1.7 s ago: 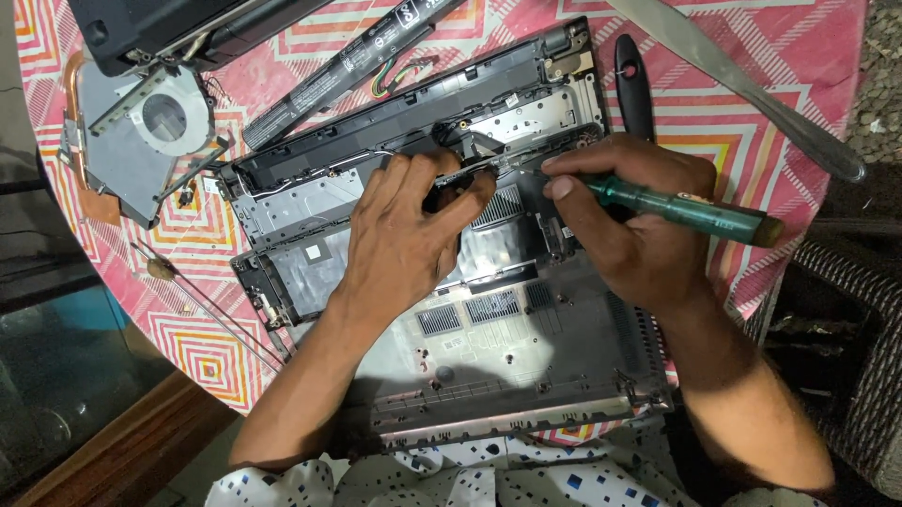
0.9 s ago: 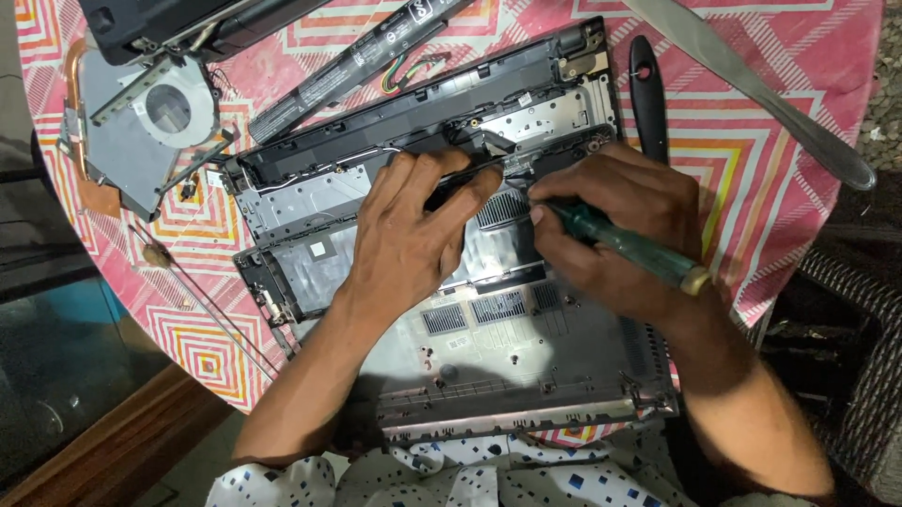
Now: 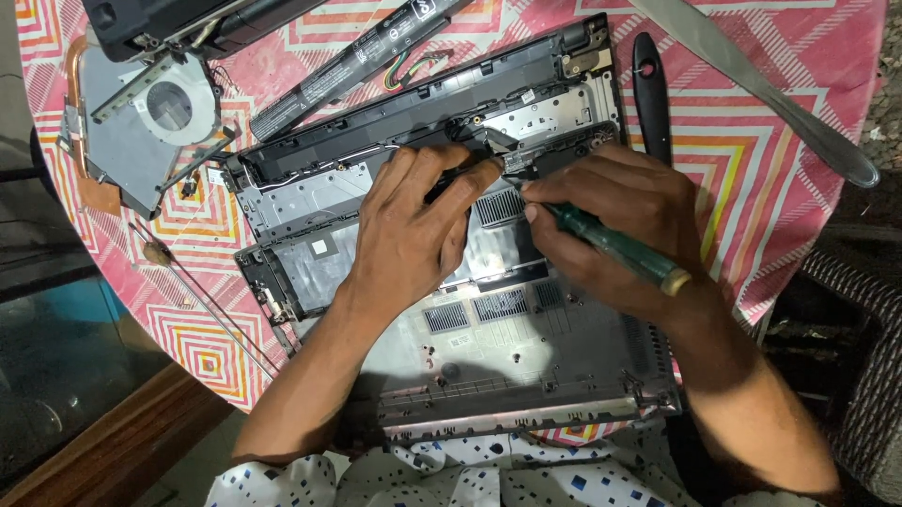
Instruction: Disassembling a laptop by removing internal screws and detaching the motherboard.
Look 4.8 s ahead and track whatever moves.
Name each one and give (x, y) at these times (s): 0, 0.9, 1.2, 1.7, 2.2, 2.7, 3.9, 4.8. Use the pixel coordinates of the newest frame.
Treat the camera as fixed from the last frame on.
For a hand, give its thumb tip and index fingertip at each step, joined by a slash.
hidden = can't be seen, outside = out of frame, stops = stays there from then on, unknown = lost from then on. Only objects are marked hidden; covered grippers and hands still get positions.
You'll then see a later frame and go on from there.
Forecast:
green-handled screwdriver: (599, 237) (638, 226) (693, 202) (690, 223) (505, 364) (505, 340) (444, 339) (456, 376)
laptop bottom case: (472, 306) (469, 306) (461, 319) (354, 432) (371, 359) (346, 347) (344, 328) (349, 352)
left hand: (463, 193)/(495, 168) (452, 189)/(483, 171) (429, 187)/(461, 162) (175, 272)/(187, 253) (225, 269)/(227, 252) (203, 258)/(204, 246) (241, 250)/(228, 231) (236, 261)/(233, 250)
right hand: (531, 201)/(526, 196) (550, 193)/(547, 186) (603, 182)/(598, 168) (596, 186)/(601, 168) (465, 342)/(463, 315) (467, 306)/(468, 288) (424, 332)/(417, 285) (432, 363)/(430, 317)

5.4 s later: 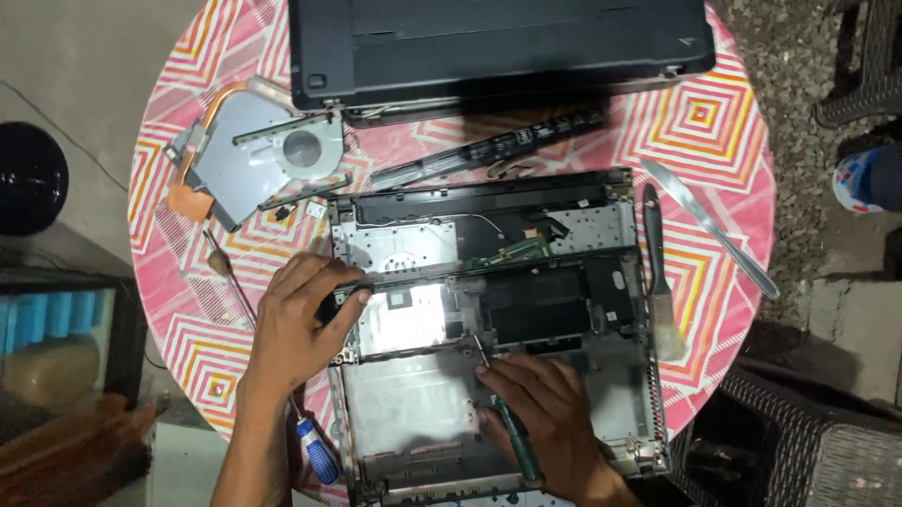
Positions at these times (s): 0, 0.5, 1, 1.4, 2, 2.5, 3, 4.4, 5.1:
green-handled screwdriver: (512, 420) (517, 416) (512, 407) stops
long black laptop battery: (486, 151) (486, 151) (486, 151) (486, 151) (493, 148) (494, 141) (496, 195) (481, 198) (487, 196)
left hand: (364, 291)/(359, 280) (380, 446)/(399, 447) (328, 361)/(342, 382) (392, 358)/(393, 345) (459, 181)/(458, 135) (436, 168)/(446, 139) (435, 205)/(457, 178) (350, 223)/(365, 197) (364, 221)/(376, 206)

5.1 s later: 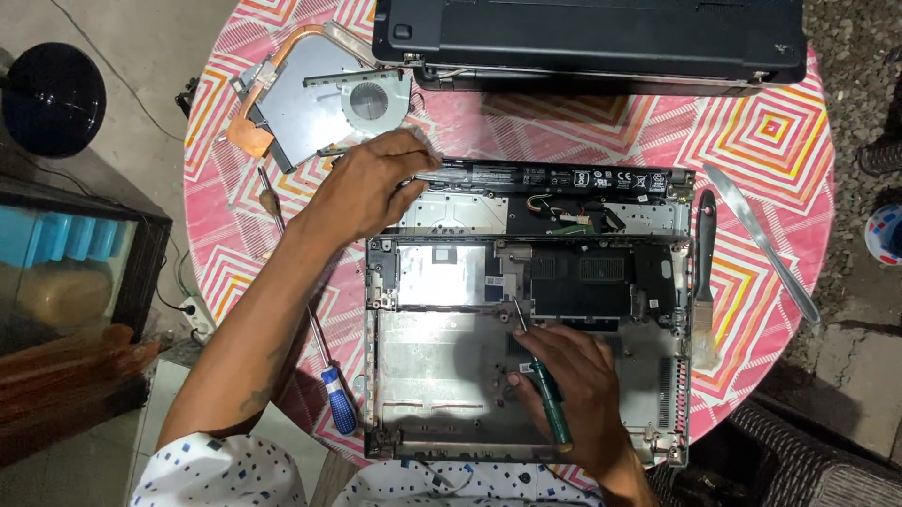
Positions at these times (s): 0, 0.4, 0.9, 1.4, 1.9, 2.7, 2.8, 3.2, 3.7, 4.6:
green-handled screwdriver: (543, 380) (542, 383) (612, 410) (641, 145) (598, 127) (603, 110) stops
laptop bottom case: (527, 349) (527, 349) (527, 349) (527, 349) (527, 349) (527, 349) (527, 349) (522, 346) (548, 328) (573, 105)
left hand: (422, 181)/(435, 168) (425, 174)/(440, 162) (417, 200)/(422, 164) (228, 160)/(235, 154) (279, 169)/(286, 168) (356, 254)/(356, 241) (360, 293)/(356, 279) (380, 322)/(372, 329) (369, 324)/(362, 270) (360, 95)/(355, 59)
right hand: (515, 375)/(518, 336) (512, 375)/(518, 337) (572, 385)/(575, 366) (650, 162)/(654, 143) (602, 137)/(594, 115) (766, 301)/(778, 300) (750, 353)/(757, 344) (681, 372)/(688, 385) (712, 365)/(719, 372) (784, 157)/(812, 195)

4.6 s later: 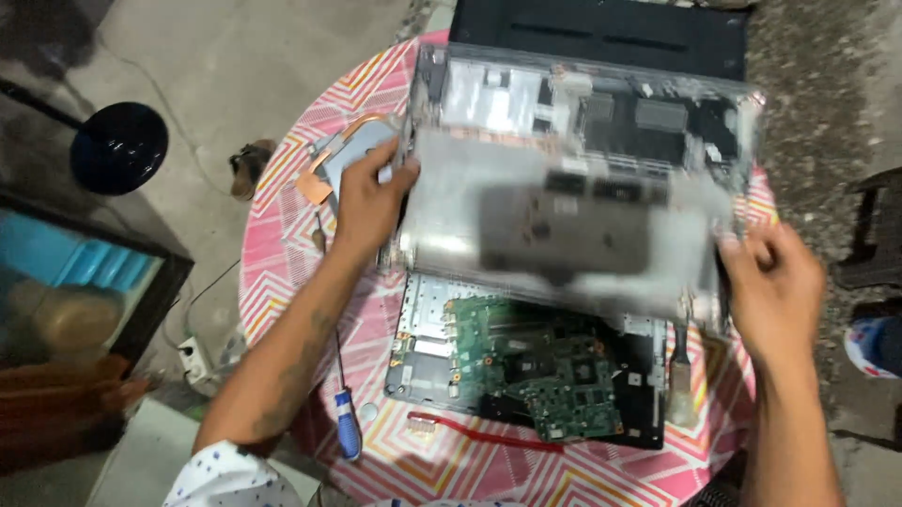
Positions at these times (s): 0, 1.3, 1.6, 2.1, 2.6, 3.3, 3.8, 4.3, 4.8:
laptop bottom case: (571, 183) (514, 161) stops
small white-labelled wireless card: (407, 218) (407, 218) (400, 232) (477, 301) (540, 348) (542, 344) (637, 370) (644, 359) (636, 352)
left hand: (414, 163)/(413, 138) (396, 237)/(410, 211) (395, 240)/(393, 225) (477, 302)/(475, 299) (539, 343)/(542, 339) (530, 334)/(550, 322) (516, 287)/(515, 286) (509, 272)/(511, 276) (511, 273)/(513, 274)
right hand: (732, 241)/(755, 270) (639, 420)/(637, 413) (638, 415)/(636, 413) (614, 412)/(623, 414) (543, 363)/(550, 345) (562, 353)/(554, 351) (657, 372)/(642, 368) (662, 365)/(657, 357) (650, 357)/(651, 348)

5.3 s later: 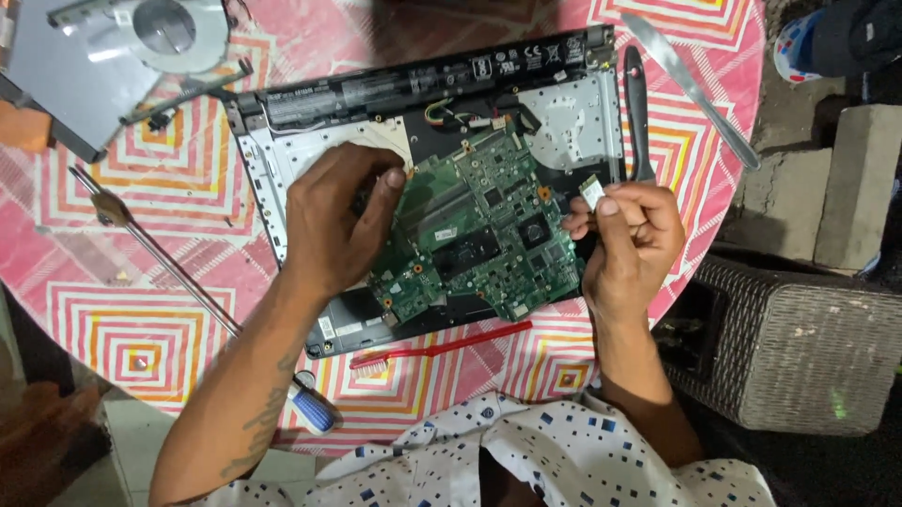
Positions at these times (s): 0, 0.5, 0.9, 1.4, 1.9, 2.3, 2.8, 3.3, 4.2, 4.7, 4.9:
green motherboard: (472, 234) (467, 245) (470, 250) (464, 271) (429, 265) (432, 235) (423, 249) (434, 266) stops
small white-labelled wireless card: (592, 192) (582, 193) (586, 200) (603, 200) (613, 194) (577, 194) (541, 205) (515, 211) (489, 180) stops
left hand: (399, 167)/(404, 166) (420, 202)/(399, 188) (443, 237)/(415, 176) (429, 228)/(403, 225) (371, 245)/(391, 176) (384, 270)/(385, 126) (370, 226)/(371, 172) (390, 213)/(381, 191) (452, 181)/(452, 165) stops
right hand: (608, 197)/(618, 188) (594, 201)/(605, 191) (594, 208)/(611, 205) (616, 204)/(621, 204) (627, 211)/(619, 199) (581, 216)/(577, 194) (548, 223)/(541, 211) (525, 229)/(519, 223) (495, 196)/(494, 196) (498, 194)/(495, 197) (502, 193)/(500, 196)

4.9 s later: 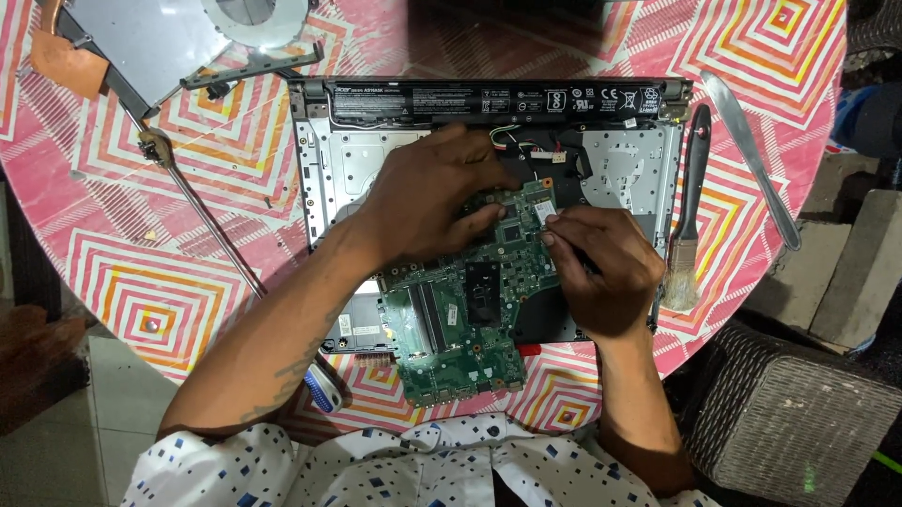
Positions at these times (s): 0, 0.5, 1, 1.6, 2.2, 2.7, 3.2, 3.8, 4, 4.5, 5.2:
small white-labelled wireless card: (544, 211) (542, 211) (538, 210) (537, 211) (585, 203) (578, 202) (573, 202) (565, 209) (555, 213) (559, 222) (551, 215)
right hand: (549, 228)/(546, 229) (545, 229)/(543, 230) (544, 227)/(540, 229) (541, 226)/(538, 225) (594, 224)/(601, 215) (594, 221)/(594, 212) (590, 221)/(587, 214) (574, 222)/(576, 217) (566, 223)/(563, 221) (578, 222)/(578, 209) (563, 225)/(570, 211)

